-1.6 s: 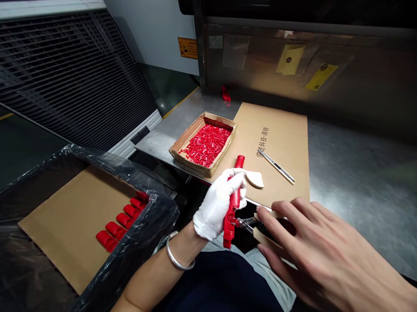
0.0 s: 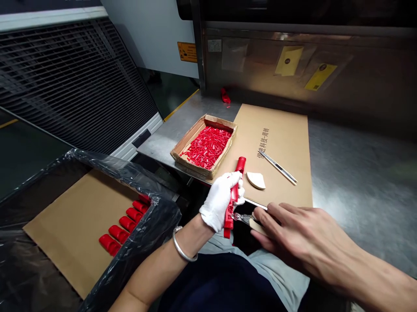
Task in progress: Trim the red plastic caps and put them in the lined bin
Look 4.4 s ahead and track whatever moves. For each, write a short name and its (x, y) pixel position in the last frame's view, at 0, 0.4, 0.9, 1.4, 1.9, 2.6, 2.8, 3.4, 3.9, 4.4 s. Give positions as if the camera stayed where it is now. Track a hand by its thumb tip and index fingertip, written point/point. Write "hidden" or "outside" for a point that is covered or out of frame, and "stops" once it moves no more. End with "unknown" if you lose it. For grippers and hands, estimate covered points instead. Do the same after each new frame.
red plastic cap: (231, 211) (230, 211) (230, 205) (208, 176) (177, 137) (182, 146) (205, 172) (231, 201) (234, 202) (235, 201)
cream-handled cutting pliers: (255, 223) (258, 222) (255, 217) (233, 180) (206, 138) (302, 157) (301, 165) (271, 216) (266, 220) (260, 217)
left hand: (244, 173)/(241, 179) (246, 173)/(245, 180) (242, 169)/(238, 174) (222, 141)/(219, 149) (176, 107)/(172, 113) (169, 105)/(174, 104) (209, 140)/(212, 139) (246, 161)/(254, 163) (250, 165)/(254, 163) (250, 165)/(255, 166)
right hand: (256, 230)/(266, 226) (261, 230)/(265, 220) (255, 218)/(264, 219) (236, 184)/(248, 182) (208, 136)/(218, 141) (302, 158)/(304, 154) (303, 166)/(307, 162) (278, 228)/(267, 203) (273, 230)/(267, 212) (270, 226)/(265, 210)

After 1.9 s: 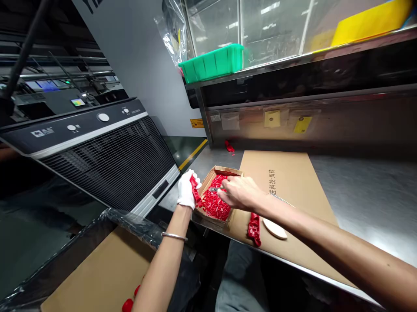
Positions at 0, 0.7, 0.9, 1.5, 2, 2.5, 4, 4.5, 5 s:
red plastic cap: (196, 192) (202, 206) (223, 226) (251, 259) (254, 260) (255, 258) (268, 291) (276, 297) (288, 305)
cream-handled cutting pliers: (220, 192) (318, 197) (322, 204) (296, 278) (291, 283) (286, 279) (328, 209) stops
slim utility knife: (281, 199) (281, 199) (281, 199) (281, 199) (281, 199) (281, 199) (290, 202) outside outside
left hand: (194, 170)/(192, 175) (191, 175)/(195, 175) (222, 194)/(225, 195) (256, 214)/(264, 215) (260, 218)/(265, 214) (261, 217)/(267, 217) (277, 267)/(278, 269) (280, 269)/(280, 267) (292, 277)/(288, 273)
right hand: (221, 190)/(230, 192) (317, 199)/(319, 193) (323, 206)/(327, 200) (304, 292)/(285, 259) (298, 295)/(289, 272) (297, 289)/(288, 269) (287, 204)/(292, 203) outside outside

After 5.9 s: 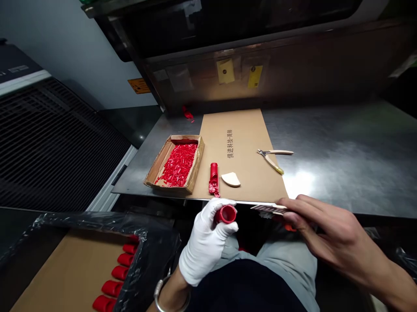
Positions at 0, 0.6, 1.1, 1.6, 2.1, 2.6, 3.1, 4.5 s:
red plastic cap: (225, 216) (222, 216) (220, 212) (218, 209) (216, 209) (221, 210) (230, 215) (224, 213)
slim utility knife: (272, 209) (252, 212) (248, 209) (244, 207) (240, 210) (233, 209) (279, 184) (249, 205)
left hand: (236, 220)/(234, 205) (227, 219)/(230, 208) (225, 215)/(226, 205) (226, 211)/(220, 201) (227, 209)/(217, 200) (228, 209)/(226, 202) (237, 220)/(237, 210) (224, 219)/(230, 208)
right hand: (290, 220)/(278, 208) (268, 217)/(259, 201) (262, 216)/(254, 201) (255, 215)/(250, 201) (252, 216)/(245, 205) (233, 218)/(224, 216) (257, 191)/(260, 201) (261, 210)/(254, 201)

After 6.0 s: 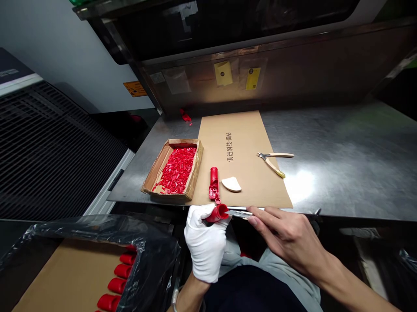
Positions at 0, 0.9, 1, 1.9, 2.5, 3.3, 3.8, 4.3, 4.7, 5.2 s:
red plastic cap: (218, 214) (223, 212) (218, 212) (228, 216) (222, 219) (206, 190) (211, 181) stops
red plastic cap: (214, 185) (214, 185) (214, 185) (214, 185) (214, 185) (233, 174) (266, 208) (231, 219) (230, 219) (228, 217)
slim utility knife: (245, 214) (240, 204) (252, 192) (248, 192) (263, 177) (241, 140) (292, 187) (266, 208) (258, 212) (255, 211)
left hand: (225, 212)/(216, 210) (219, 212)/(215, 214) (217, 210)/(212, 214) (233, 215)/(228, 210) (230, 218)/(226, 213) (209, 195)/(207, 185) (243, 192)/(234, 171) (235, 222)/(238, 215) (231, 223)/(236, 216) (232, 217)/(233, 210)
right hand: (255, 220)/(248, 210) (230, 216)/(238, 233) (241, 202)/(248, 220) (235, 209)/(242, 213) (239, 195)/(246, 209) (224, 154)/(230, 161) (264, 205)/(265, 195) (278, 215)/(266, 205) (273, 217)/(261, 204) (268, 217)/(259, 206)

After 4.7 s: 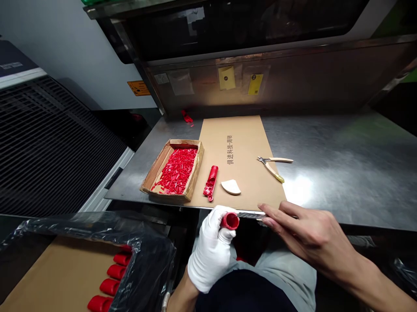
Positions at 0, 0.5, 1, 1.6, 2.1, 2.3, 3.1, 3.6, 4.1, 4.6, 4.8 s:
red plastic cap: (229, 222) (228, 219) (226, 216) (232, 219) (222, 215) (222, 217) (221, 213) (219, 211) (217, 211) (225, 214) (227, 219)
slim utility knife: (257, 216) (254, 215) (253, 214) (250, 207) (255, 210) (251, 213) (249, 210) (247, 212) (243, 213) (244, 202) (249, 200)
left hand: (231, 226)/(236, 218) (231, 220)/(233, 213) (233, 218)/(228, 210) (241, 220)/(234, 213) (231, 220)/(226, 210) (230, 220)/(225, 210) (229, 214)/(223, 207) (228, 211)/(219, 206) (227, 209)/(217, 208) (229, 211)/(223, 211) (235, 218)/(228, 214)
right hand: (273, 221)/(260, 208) (268, 221)/(259, 209) (264, 222)/(256, 210) (240, 214)/(245, 224) (264, 214)/(258, 209) (260, 219)/(257, 210) (258, 216)/(256, 212) (255, 217)/(254, 215) (250, 221)/(246, 218) (229, 215)/(233, 213) (231, 216)/(237, 222)

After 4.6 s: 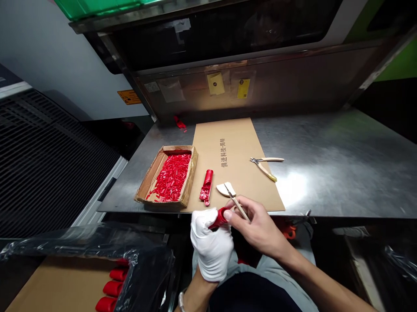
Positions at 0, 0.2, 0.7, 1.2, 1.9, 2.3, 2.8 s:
red plastic cap: (221, 218) (223, 223) (224, 227) (221, 225) (223, 225) (224, 227) (226, 229)
slim utility knife: (238, 205) (243, 202) (247, 202) (247, 203) (246, 214) (250, 217) (248, 217)
left hand: (225, 215)/(219, 215) (231, 221)/(224, 218) (234, 230)/(227, 226) (231, 227)/(227, 223) (230, 229)/(227, 224) (230, 229)/(227, 222) (231, 232)/(230, 226)
right hand: (224, 218)/(228, 217) (226, 220)/(233, 225) (231, 214)/(242, 224) (232, 214)/(239, 228) (232, 222)/(240, 239) (230, 239)/(240, 242) (240, 239)/(247, 246)

